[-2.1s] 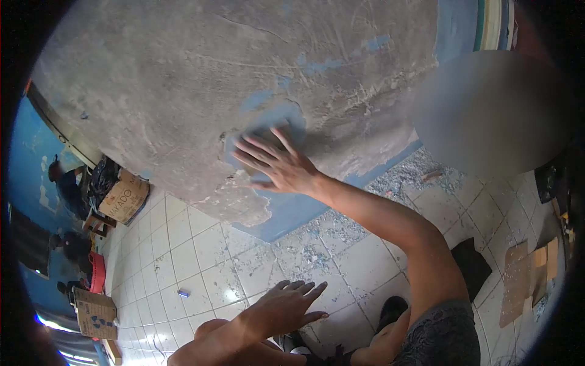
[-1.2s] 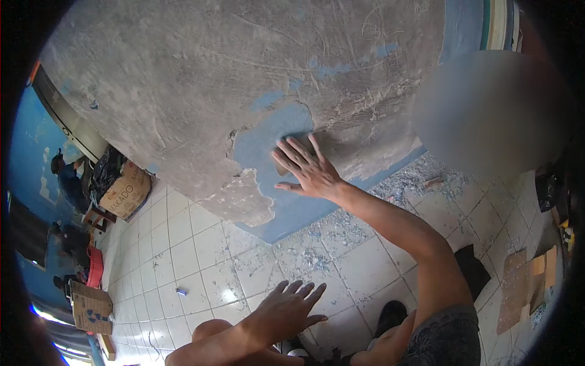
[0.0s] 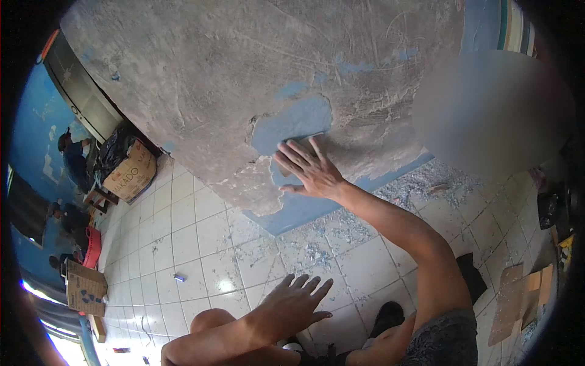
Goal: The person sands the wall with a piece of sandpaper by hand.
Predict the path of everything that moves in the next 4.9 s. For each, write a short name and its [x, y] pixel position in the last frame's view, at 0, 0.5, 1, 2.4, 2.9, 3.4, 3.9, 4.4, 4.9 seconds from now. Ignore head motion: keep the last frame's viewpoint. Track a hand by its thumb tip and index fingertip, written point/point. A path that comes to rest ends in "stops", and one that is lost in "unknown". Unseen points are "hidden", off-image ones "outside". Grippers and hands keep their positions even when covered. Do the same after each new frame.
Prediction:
folded piece of sandpaper: [297, 156] [283, 132] [294, 112] [295, 155] [280, 151] [275, 131] [305, 152] [307, 149] [299, 155]
left hand: [327, 315]/[330, 280] [336, 314]/[341, 287] [332, 314]/[339, 290] [344, 316]/[347, 290] [345, 310]/[344, 283] [328, 313]/[330, 282] [292, 309]/[291, 270] [283, 300]/[279, 256] [281, 305]/[288, 259]
right hand: [279, 191]/[270, 153] [265, 177]/[259, 131] [268, 163]/[271, 113] [274, 183]/[268, 145] [264, 182]/[254, 145] [259, 168]/[251, 129] [284, 182]/[281, 143] [285, 174]/[282, 136] [296, 181]/[281, 160]

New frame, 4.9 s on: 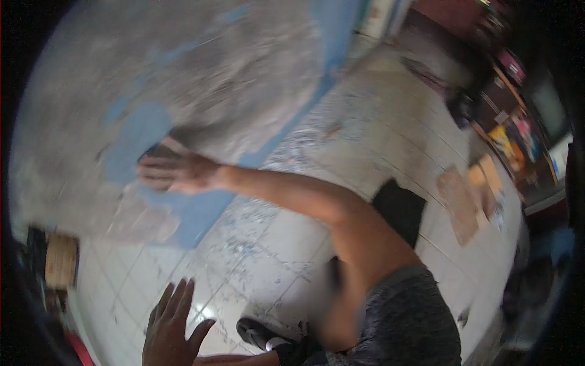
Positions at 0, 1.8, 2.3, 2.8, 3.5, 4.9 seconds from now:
folded piece of sandpaper: [158, 167] hidden hidden hidden [170, 269] [219, 250]

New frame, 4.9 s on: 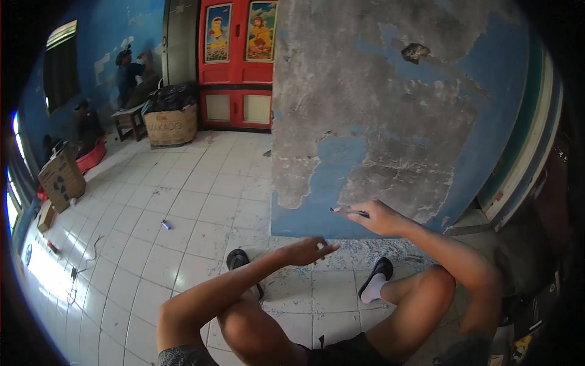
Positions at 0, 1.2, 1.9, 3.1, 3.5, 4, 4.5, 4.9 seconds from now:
folded piece of sandpaper: [350, 211] [351, 158] [352, 155] [342, 137] [340, 138] [345, 148] stops
left hand: [337, 248]/[326, 249] [352, 184]/[371, 169] [350, 179]/[363, 151] [340, 155]/[352, 135] [339, 154]/[350, 135] [340, 164]/[354, 147] stops
right hand: [354, 220]/[347, 211] [345, 180]/[340, 158] [360, 232]/[349, 222] [352, 262]/[349, 256] [350, 261]/[348, 256] [352, 261]/[347, 255] [372, 228]/[373, 223] [342, 267]/[340, 261]

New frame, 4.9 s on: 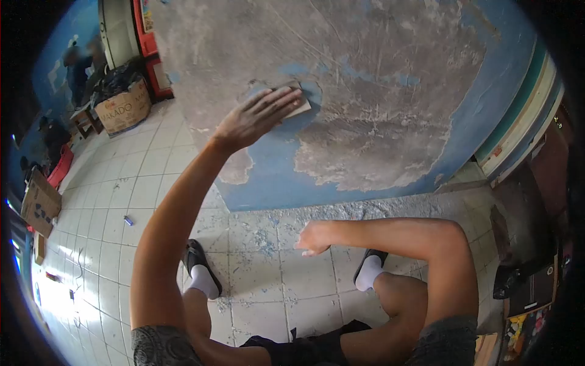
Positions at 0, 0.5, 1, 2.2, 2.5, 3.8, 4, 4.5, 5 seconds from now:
folded piece of sandpaper: [288, 102] [291, 101] [285, 105] [287, 124] [280, 84] [289, 140] [278, 87] [286, 127] [284, 132]
left hand: [278, 127]/[299, 100] [284, 128]/[298, 101] [278, 126]/[297, 104] [277, 137]/[299, 123] [271, 109]/[287, 83] [277, 143]/[303, 135] [267, 114]/[288, 91] [276, 143]/[297, 125] [273, 136]/[297, 128]
right hand: [307, 255]/[305, 245] [332, 279]/[334, 271] [352, 274]/[355, 265] [345, 278]/[344, 269] [346, 278]/[351, 268] [344, 278]/[345, 269] stops

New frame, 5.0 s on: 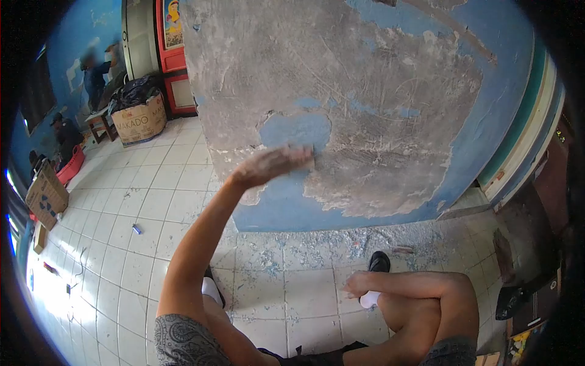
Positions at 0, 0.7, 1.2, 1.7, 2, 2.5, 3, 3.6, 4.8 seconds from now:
folded piece of sandpaper: [296, 159] [294, 157] [297, 155] [293, 122] [295, 134] [295, 120] [300, 142] [299, 129] [298, 124]
left hand: [286, 162]/[308, 156] [280, 168]/[307, 159] [291, 179]/[309, 151] [281, 147]/[301, 130] [281, 149]/[303, 135] [280, 139]/[303, 122] [291, 160]/[310, 140] [284, 146]/[305, 129] [280, 140]/[302, 123]

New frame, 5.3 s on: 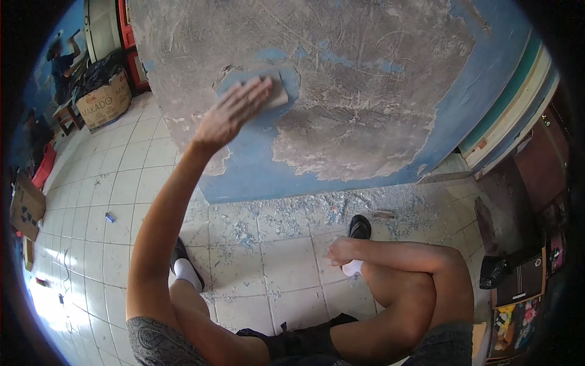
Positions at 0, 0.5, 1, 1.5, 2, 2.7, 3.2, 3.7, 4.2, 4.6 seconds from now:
folded piece of sandpaper: [266, 92] [265, 114] [266, 79] [263, 81] [266, 114] [258, 96] [262, 122] [258, 139] [256, 115] [254, 108]
left hand: [245, 110]/[269, 90] [245, 119]/[272, 105] [237, 96]/[266, 76] [238, 99]/[264, 80] [247, 125]/[272, 110] [238, 112]/[259, 93] [243, 139]/[270, 123] [243, 132]/[263, 117] [238, 123]/[265, 110] [235, 118]/[259, 101]

